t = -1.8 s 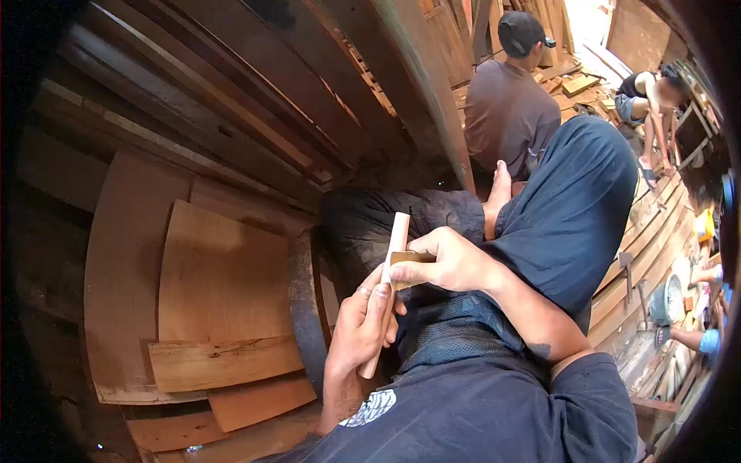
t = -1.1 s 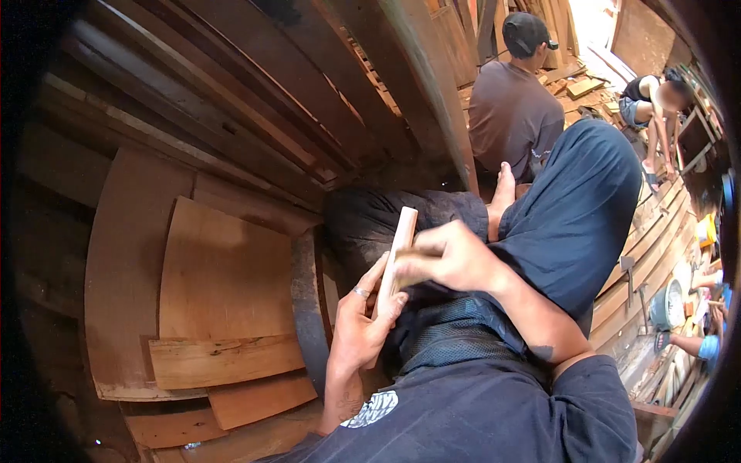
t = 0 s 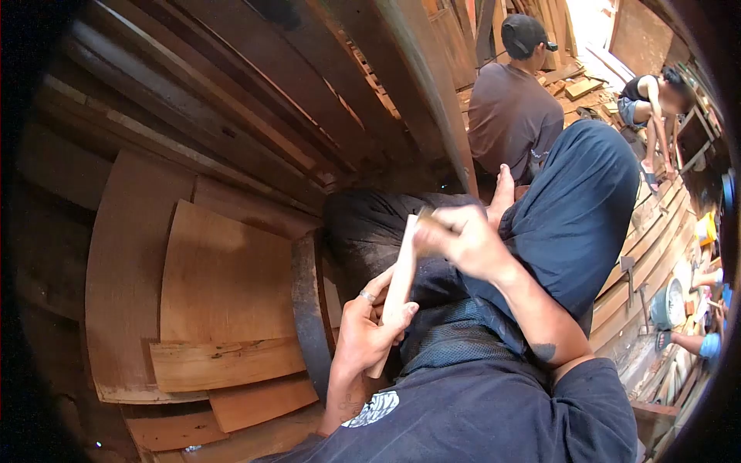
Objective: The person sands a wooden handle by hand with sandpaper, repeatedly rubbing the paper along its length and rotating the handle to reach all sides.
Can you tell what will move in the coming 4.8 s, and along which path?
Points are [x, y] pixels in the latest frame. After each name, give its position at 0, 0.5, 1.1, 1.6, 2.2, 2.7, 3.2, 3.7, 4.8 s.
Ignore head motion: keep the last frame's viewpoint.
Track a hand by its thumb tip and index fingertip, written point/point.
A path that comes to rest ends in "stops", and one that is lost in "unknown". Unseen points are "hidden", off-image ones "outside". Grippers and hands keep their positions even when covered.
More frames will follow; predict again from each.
folded brown sandpaper: [425, 225] [414, 242] [411, 255] [412, 264] [418, 255] [420, 227] [407, 289] [421, 229] [412, 252]
left hand: [413, 306]/[396, 265] [408, 304]/[395, 267] [402, 299]/[393, 266] [409, 301]/[399, 267] [409, 305]/[399, 265] [407, 307]/[396, 264] [405, 303]/[392, 265] [406, 301]/[399, 263] [398, 294]/[391, 258]
right hand: [413, 233]/[412, 244] [404, 244]/[405, 248] [401, 259]/[407, 262] [401, 263]/[406, 268] [406, 254]/[402, 258] [410, 231]/[410, 242] [398, 285]/[401, 288] [411, 233]/[408, 243] [400, 250]/[403, 258]

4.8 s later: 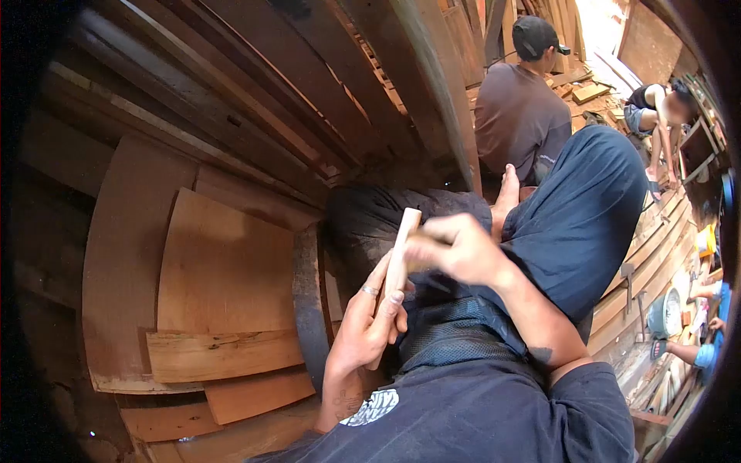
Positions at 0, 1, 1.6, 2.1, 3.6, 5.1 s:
folded brown sandpaper: [417, 248] [428, 217] [428, 216] [411, 252] stops
left hand: [401, 290]/[395, 254] [402, 291]/[401, 257] [397, 291]/[400, 257] [388, 287]/[388, 251] [401, 296]/[393, 255] [388, 283]/[391, 258]
right hand: [406, 245]/[408, 254] [417, 225]/[415, 238] [412, 230]/[409, 239] [402, 249]/[400, 257] [403, 245]/[402, 257] [403, 244]/[405, 254]

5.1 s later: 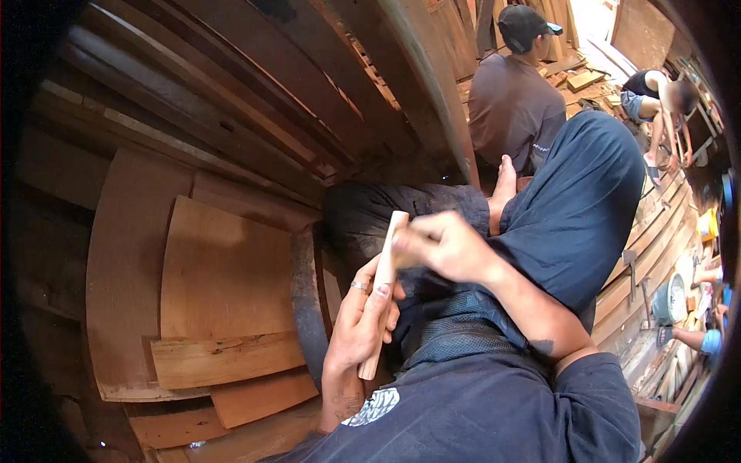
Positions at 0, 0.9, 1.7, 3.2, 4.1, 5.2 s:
folded brown sandpaper: [404, 244] [402, 246] [400, 277] [401, 273] [401, 277] [409, 252]
left hand: [383, 281]/[386, 256] [395, 290]/[381, 253] [398, 290]/[380, 249] [392, 285]/[391, 253] stops
right hand: [396, 242]/[400, 251] [394, 243]/[400, 254] [389, 276]/[390, 282] [391, 271]/[394, 279] [391, 267]/[392, 278] [398, 243]/[400, 257]

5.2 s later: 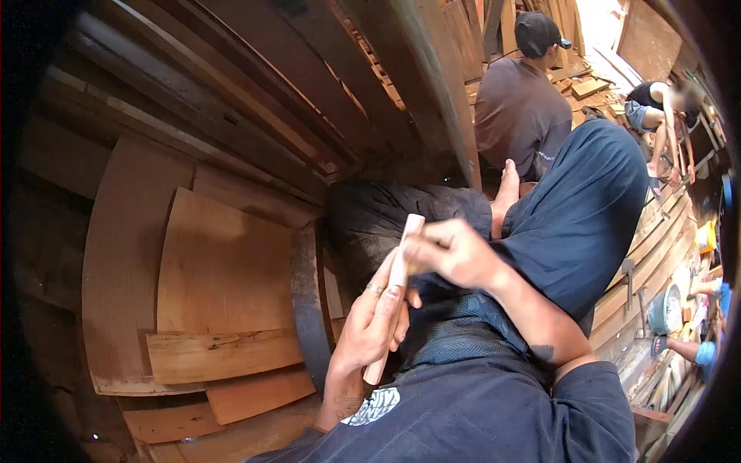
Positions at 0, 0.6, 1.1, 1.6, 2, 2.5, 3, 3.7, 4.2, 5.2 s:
folded brown sandpaper: [416, 253] [409, 264] [424, 223] [416, 242] [416, 255] [423, 230] [416, 244] [411, 271] [409, 272] [415, 254]
right hand: [406, 243]/[405, 257] [399, 259]/[401, 273] [413, 220]/[408, 238] [407, 233]/[401, 246] [405, 246]/[403, 259] [412, 223]/[407, 241] [407, 234]/[400, 251] [400, 261]/[391, 270] [397, 270]/[394, 268] [405, 246]/[399, 258]

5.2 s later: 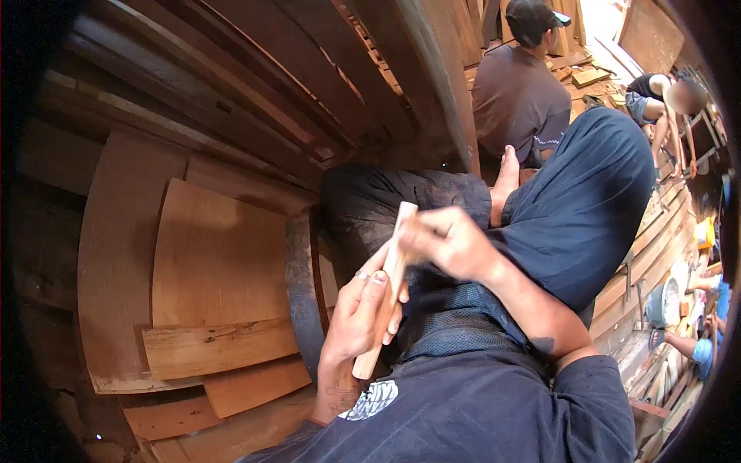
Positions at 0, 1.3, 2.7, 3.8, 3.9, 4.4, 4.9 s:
pale wooden handle: [387, 291] [380, 290] [345, 283] [342, 272] [343, 266] [418, 264] [384, 228]
folded brown sandpaper: [411, 242] [395, 266] [419, 207] [417, 292] [415, 273] [463, 189] [394, 266]
left hand: [381, 270]/[393, 241] [371, 266]/[384, 239] [325, 266]/[322, 240] [295, 267]/[302, 237] [289, 266]/[303, 245] [403, 294]/[409, 260] [346, 259]/[370, 234]
right hand: [400, 234]/[394, 247] [383, 266]/[382, 278] [418, 211]/[415, 218] [410, 293]/[419, 290] [407, 268]/[416, 271] [464, 179]/[459, 178] [389, 266]/[388, 254]

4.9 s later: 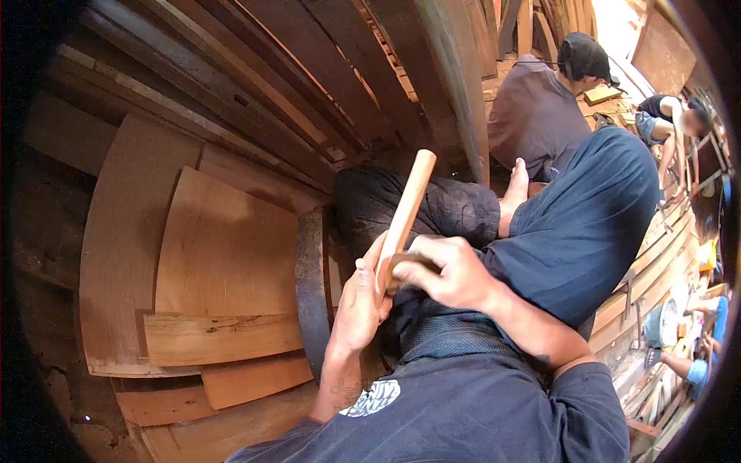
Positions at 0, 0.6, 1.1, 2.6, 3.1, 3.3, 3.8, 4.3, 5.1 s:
pale wooden handle: [399, 229] [421, 237] [422, 238] [419, 243] [406, 237] [421, 246] [405, 239] [411, 241] [416, 249]
folded brown sandpaper: [408, 266] [463, 188] [450, 217] [451, 207] [407, 271] [465, 189] [408, 267] [433, 215] [463, 178]
left hand: [362, 256]/[385, 234] [397, 267]/[404, 244] [392, 267]/[410, 251] [395, 266]/[413, 264] [381, 264]/[401, 256] [399, 268]/[417, 263] [386, 263]/[398, 252] [393, 265]/[403, 251] [391, 268]/[407, 262]
right hand: [403, 266]/[402, 255] [450, 186]/[443, 203] [436, 212]/[433, 228] [438, 205]/[434, 214] [395, 269]/[394, 269] [444, 196]/[439, 212] [400, 258]/[403, 261] [425, 212]/[422, 222] [457, 183]/[445, 201]

